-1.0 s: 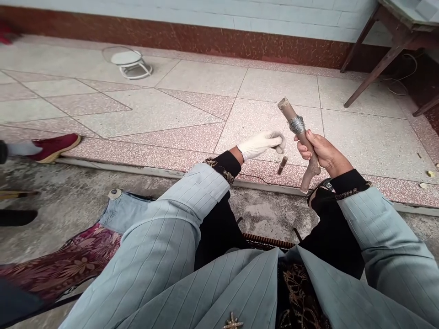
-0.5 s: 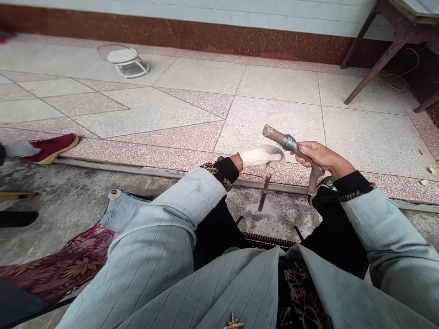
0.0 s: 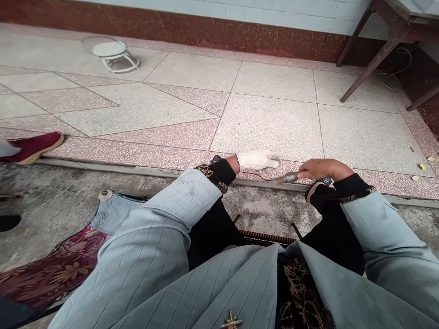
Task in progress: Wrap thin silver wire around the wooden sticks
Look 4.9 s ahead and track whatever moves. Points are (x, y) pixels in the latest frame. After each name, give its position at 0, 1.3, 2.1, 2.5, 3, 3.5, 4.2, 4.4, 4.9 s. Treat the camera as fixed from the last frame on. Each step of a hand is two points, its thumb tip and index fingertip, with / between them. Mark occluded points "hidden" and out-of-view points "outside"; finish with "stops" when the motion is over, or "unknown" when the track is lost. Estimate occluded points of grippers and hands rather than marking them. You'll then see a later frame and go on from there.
thick tan wooden stick with a bent end: (300, 175) (300, 141) (301, 146) (299, 164) (303, 151) (297, 174) (300, 154) (297, 173) (304, 143)
slim reddish-brown wooden stick: hidden (265, 182) (258, 175) (261, 176) (260, 200) (260, 193) (262, 183) (257, 178) (258, 180)
thin silver wire: (290, 177) (291, 130) (292, 134) (288, 163) (296, 143) (285, 177) (291, 146) (288, 175) (296, 131)
left hand: (280, 166)/(276, 170) (282, 155)/(279, 160) (275, 149)/(274, 154) (279, 163)/(278, 167) (280, 161)/(278, 165) (276, 150)/(276, 155) (278, 158)/(275, 161) stops
right hand: (294, 177)/(304, 177) (296, 135)/(295, 143) (302, 140)/(296, 149) (294, 165)/(302, 167) (304, 149)/(299, 157) (295, 176)/(303, 180) (300, 151)/(298, 160) (299, 174)/(305, 180) (302, 137)/(298, 145)

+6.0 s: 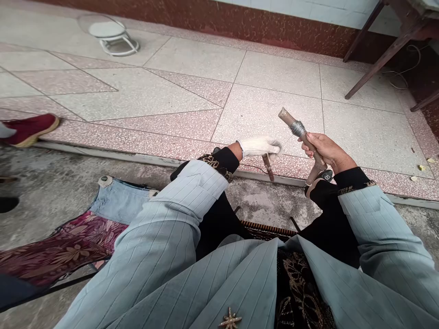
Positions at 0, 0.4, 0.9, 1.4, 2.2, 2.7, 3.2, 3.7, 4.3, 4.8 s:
thick tan wooden stick with a bent end: (306, 139) (307, 139) (304, 148) (301, 159) (308, 136) (303, 172) (307, 144) (306, 155) (310, 137) (310, 135)
slim reddish-brown wooden stick: (268, 167) (269, 158) (264, 175) (264, 169) (274, 153) (264, 184) (269, 169) (257, 178) (268, 165) hidden
thin silver wire: (298, 129) (300, 129) (295, 138) (291, 158) (302, 124) (293, 174) (298, 133) (297, 152) (303, 126) (304, 124)
left hand: (281, 153)/(279, 156) (277, 145)/(277, 149) (285, 152)/(283, 155) (284, 163)/(282, 165) (284, 145)/(284, 149) (285, 162)/(281, 163) (289, 156)/(285, 158) (286, 160)/(281, 160) (288, 145)/(284, 152) unknown
right hand: (306, 134)/(301, 142) (309, 133)/(303, 142) (305, 143)/(300, 151) (296, 160)/(303, 163) (311, 131)/(302, 139) (299, 172)/(309, 174) (306, 138)/(301, 146) (308, 154)/(307, 163) (311, 130)/(305, 139) (314, 130)/(305, 138)

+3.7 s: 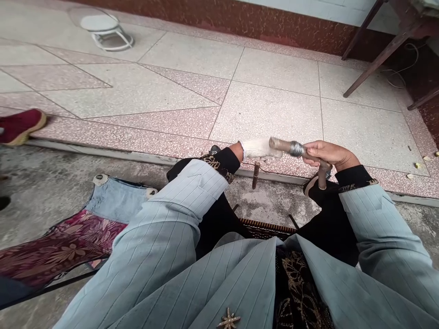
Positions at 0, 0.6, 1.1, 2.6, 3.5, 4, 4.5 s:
thick tan wooden stick with a bent end: (305, 152) (308, 133) (308, 132) (306, 135) (308, 134) (300, 163) (295, 148)
slim reddish-brown wooden stick: (255, 175) (266, 162) hidden (272, 163) (267, 165) (260, 161) (269, 152)
thin silver wire: (296, 149) (301, 123) (302, 121) (300, 123) (302, 121) (292, 164) (287, 134)
left hand: (284, 157)/(279, 157) (287, 142)/(282, 149) unknown
right hand: (307, 151)/(305, 160) (309, 127)/(304, 136) (312, 127)/(303, 135) (307, 127)/(301, 136) (313, 127)/(303, 138) (298, 165)/(306, 167) (293, 136)/(289, 148)

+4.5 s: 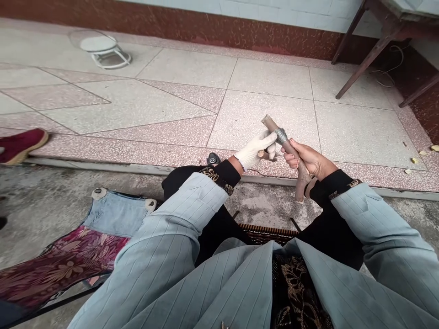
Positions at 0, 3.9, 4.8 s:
slim reddish-brown wooden stick: (265, 155) (294, 193) (278, 197)
thin silver wire: (281, 136) (292, 193) (274, 197)
right hand: (287, 138)/(284, 150) (294, 205)/(287, 201) (281, 204)/(276, 201)

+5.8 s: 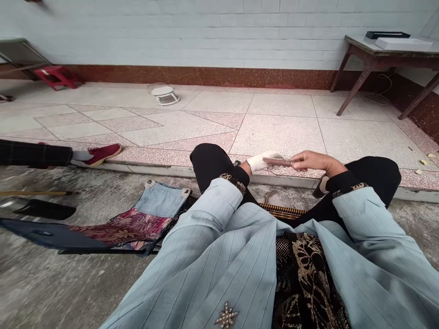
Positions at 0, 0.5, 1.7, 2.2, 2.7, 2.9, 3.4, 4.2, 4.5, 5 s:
slim reddish-brown wooden stick: (291, 164) (300, 152) (301, 156) (290, 165) (302, 151) (307, 164) (297, 154) (301, 176) (300, 154) (304, 154)
thin silver wire: (287, 164) (296, 150) (297, 155) (286, 164) (299, 149) (296, 163) (294, 152) (293, 177) (296, 153) (300, 151)
right hand: (292, 171)/(288, 173) (295, 153)/(296, 154) (297, 158)/(300, 158) (292, 171)/(287, 171) (299, 152)/(298, 155) (299, 167)/(298, 167) (295, 158)/(289, 155) (299, 179)/(295, 178) (298, 159)/(292, 157) (299, 155)/(299, 153)

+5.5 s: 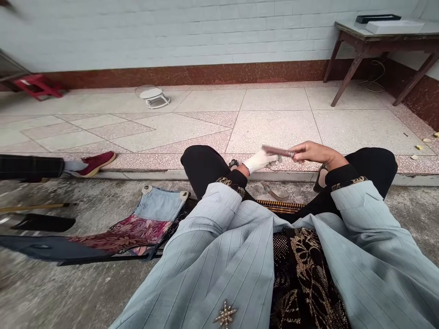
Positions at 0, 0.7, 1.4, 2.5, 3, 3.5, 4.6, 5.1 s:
slim reddish-brown wooden stick: (292, 154) (300, 145) (306, 138) (308, 152) (305, 139) (293, 165) (296, 149) (305, 131)
thin silver wire: (289, 154) (289, 176) (302, 135) (292, 154) (299, 131) (290, 166) (293, 149) (302, 127)
left hand: (280, 158)/(281, 162) (276, 158)/(278, 160) (278, 162)/(278, 164) (274, 146)/(277, 150) (275, 149)/(277, 151) (276, 146)/(278, 149) (279, 144)/(282, 149) (271, 146)/(273, 155)

